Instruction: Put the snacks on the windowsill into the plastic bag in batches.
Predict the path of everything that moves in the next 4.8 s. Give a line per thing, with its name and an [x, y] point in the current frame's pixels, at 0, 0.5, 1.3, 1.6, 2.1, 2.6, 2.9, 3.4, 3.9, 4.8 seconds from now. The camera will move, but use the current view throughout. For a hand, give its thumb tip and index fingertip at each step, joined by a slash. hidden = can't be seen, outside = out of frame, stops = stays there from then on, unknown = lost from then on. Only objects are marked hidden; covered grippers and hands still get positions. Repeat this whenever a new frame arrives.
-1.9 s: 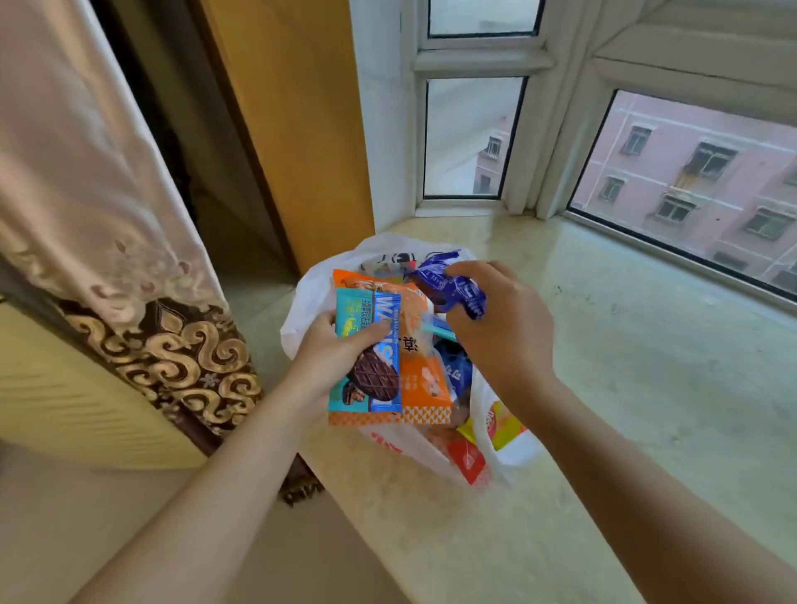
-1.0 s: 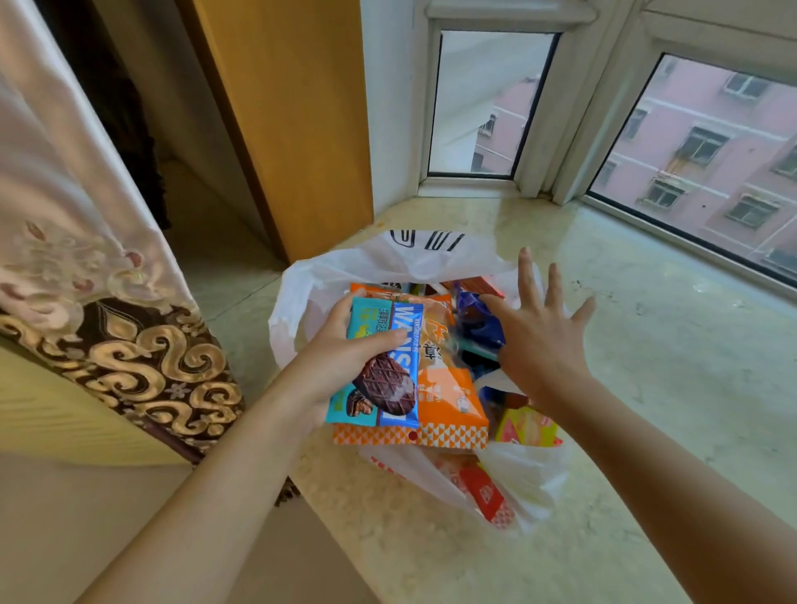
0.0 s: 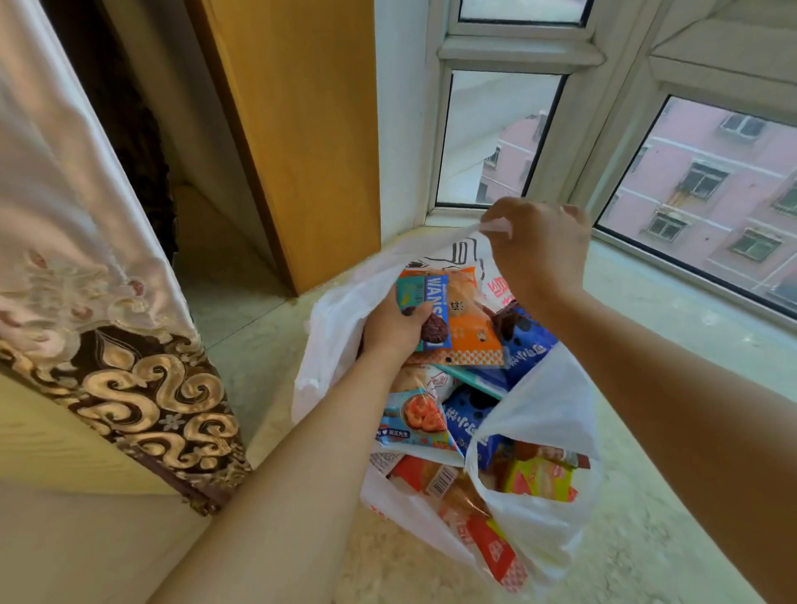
white plastic shopping bag: [455, 405] [447, 395] [526, 349] [541, 376] outside stops
teal wafer pack and orange snack pack: [446, 316] [439, 299] stops
left hand: [432, 299]/[405, 280] [499, 404]/[478, 364] [788, 151]/[778, 197] [681, 238]/[688, 248] [742, 411]/[695, 315] unknown
right hand: [499, 218]/[488, 216] [517, 437]/[494, 384] [720, 182]/[702, 210] [682, 244]/[675, 234] [782, 459]/[775, 367] unknown

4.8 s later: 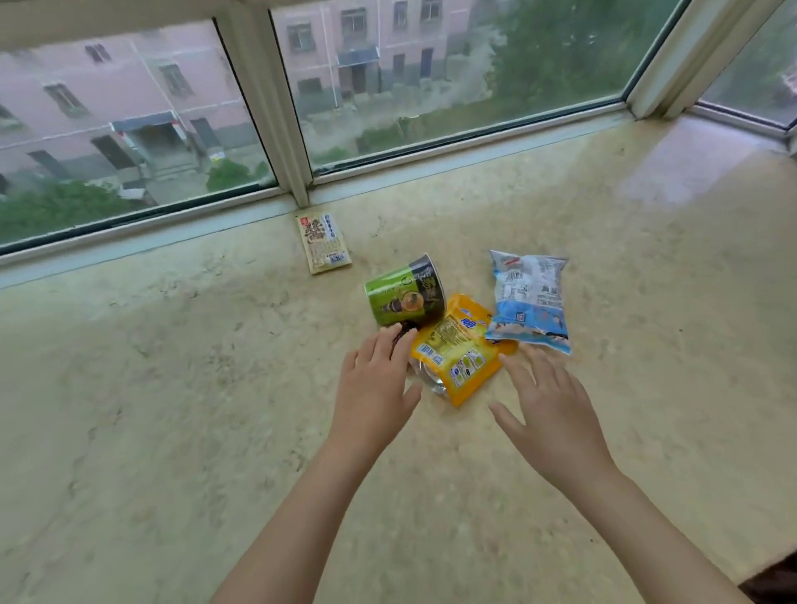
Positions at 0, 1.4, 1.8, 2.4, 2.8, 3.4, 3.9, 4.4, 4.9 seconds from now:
green instant noodle cup: [406, 294] [342, 339] [275, 404] outside hidden hidden hidden hidden hidden
yellow snack pouch: [458, 349] [430, 360] [411, 403] outside hidden hidden hidden outside outside
left hand: [421, 373]/[412, 319] [364, 353]/[315, 309] [321, 439]/[226, 358] outside unknown
right hand: [492, 404]/[504, 357] [451, 375]/[464, 348] [436, 423]/[445, 372] outside unknown

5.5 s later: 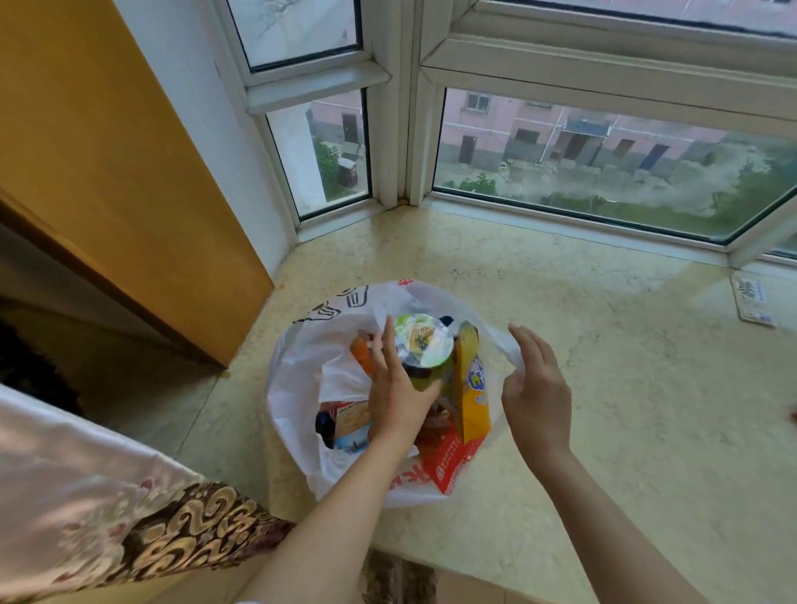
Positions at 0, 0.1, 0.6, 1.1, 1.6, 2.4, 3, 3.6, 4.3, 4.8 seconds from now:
white plastic shopping bag: [389, 392] [388, 393] [386, 392] [378, 371] stops
left hand: [440, 380]/[393, 317] [437, 368]/[417, 325] [427, 380]/[430, 345] [440, 396]/[438, 346] [455, 453]/[467, 385] outside outside outside outside outside
right hand: [524, 381]/[512, 328] [520, 374]/[512, 324] [521, 384]/[510, 337] [498, 410]/[503, 367] [499, 514]/[532, 470] outside outside outside outside outside

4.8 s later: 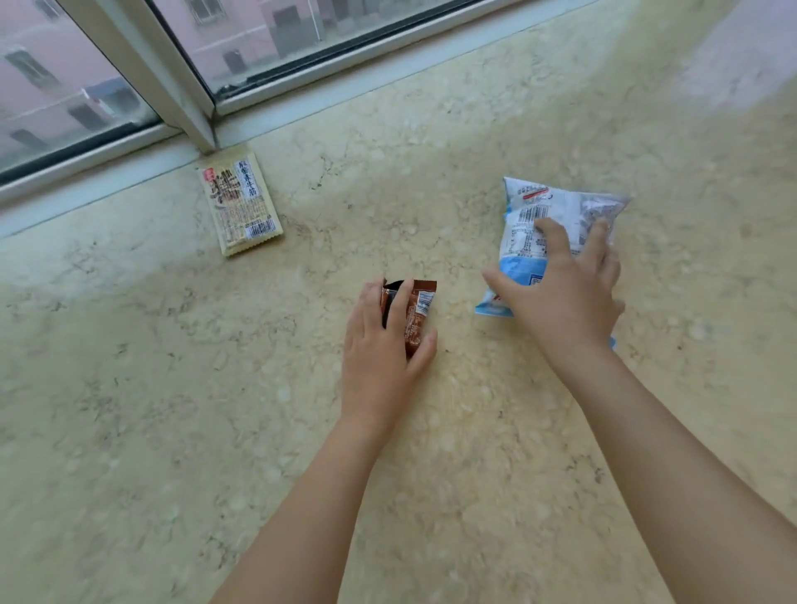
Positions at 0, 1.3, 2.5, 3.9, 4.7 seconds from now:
small brown snack packet: [408, 313] outside hidden hidden hidden
light blue and white snack bag: [554, 255] outside hidden hidden hidden
left hand: [430, 329]/[400, 281] [142, 575]/[112, 511] unknown
right hand: [488, 268]/[543, 219] [320, 561]/[340, 477] unknown

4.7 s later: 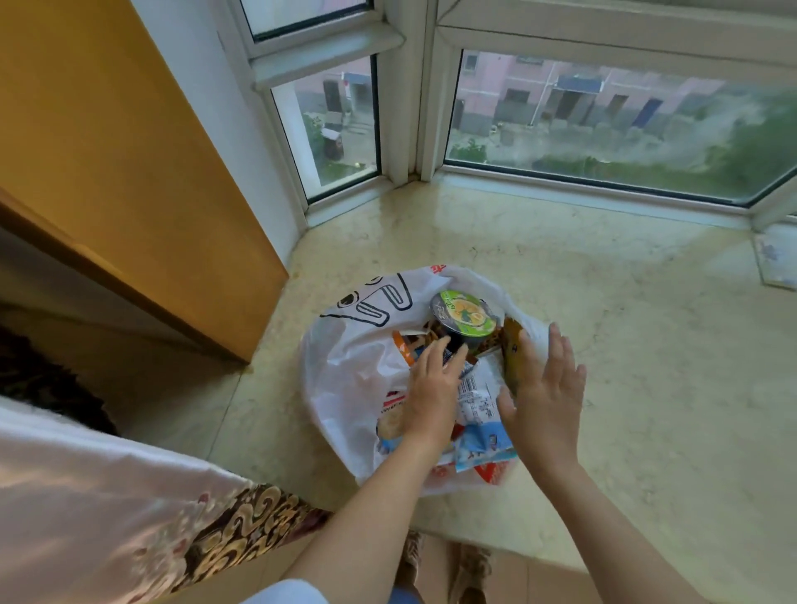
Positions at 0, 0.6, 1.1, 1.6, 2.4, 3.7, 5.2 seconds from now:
white plastic shopping bag: [423, 380] [423, 380] [425, 381] [428, 383] [424, 366] [422, 370] [343, 320]
small brown snack packet: [446, 352] [430, 375] stops
left hand: [447, 392]/[460, 343] [444, 400]/[425, 347] [412, 470]/[414, 422] [432, 450]/[415, 401] [284, 318]/[324, 316] [256, 232]/[335, 247] outside/[782, 488]
right hand: [509, 394]/[526, 337] [515, 427]/[515, 370] [446, 433]/[423, 384] [428, 442]/[424, 384] [407, 402]/[402, 355] [411, 317]/[408, 282] outside

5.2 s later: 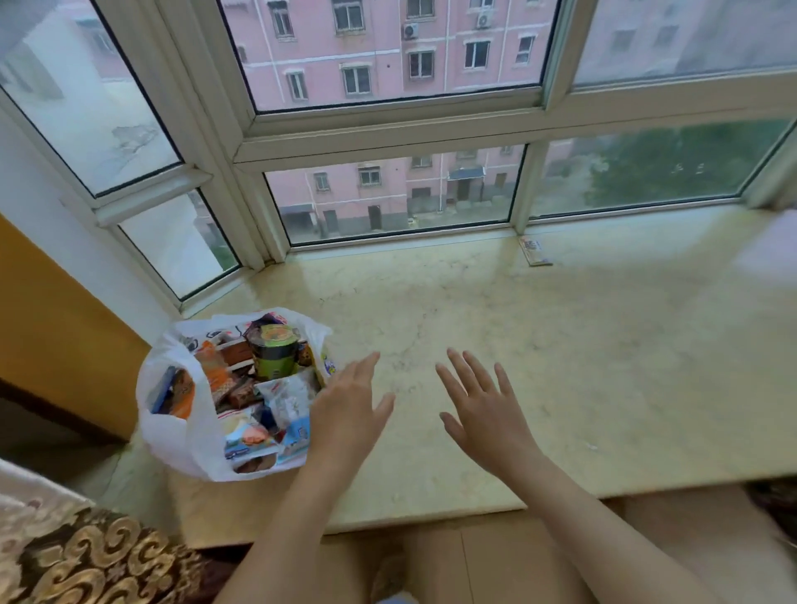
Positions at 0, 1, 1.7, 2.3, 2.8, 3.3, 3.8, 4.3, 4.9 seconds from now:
flat packet of red-brown snack strips: [534, 250] [534, 250] [534, 250] [535, 246] [532, 253] [540, 266] [544, 279] [449, 332] [284, 383]
left hand: [391, 386]/[374, 343] [567, 291]/[558, 253] [553, 264]/[537, 249] [539, 255]/[533, 233] [530, 247]/[525, 249] [528, 256]/[532, 255] [461, 292]/[456, 283] [361, 353]/[344, 337] [228, 390]/[197, 378]
right hand: [445, 420]/[447, 367] [609, 313]/[620, 279] [567, 292]/[571, 273] [554, 276]/[559, 263] [554, 276]/[558, 264] [538, 268]/[538, 260] [544, 277]/[535, 255] [449, 328]/[434, 297] [292, 376]/[282, 354]

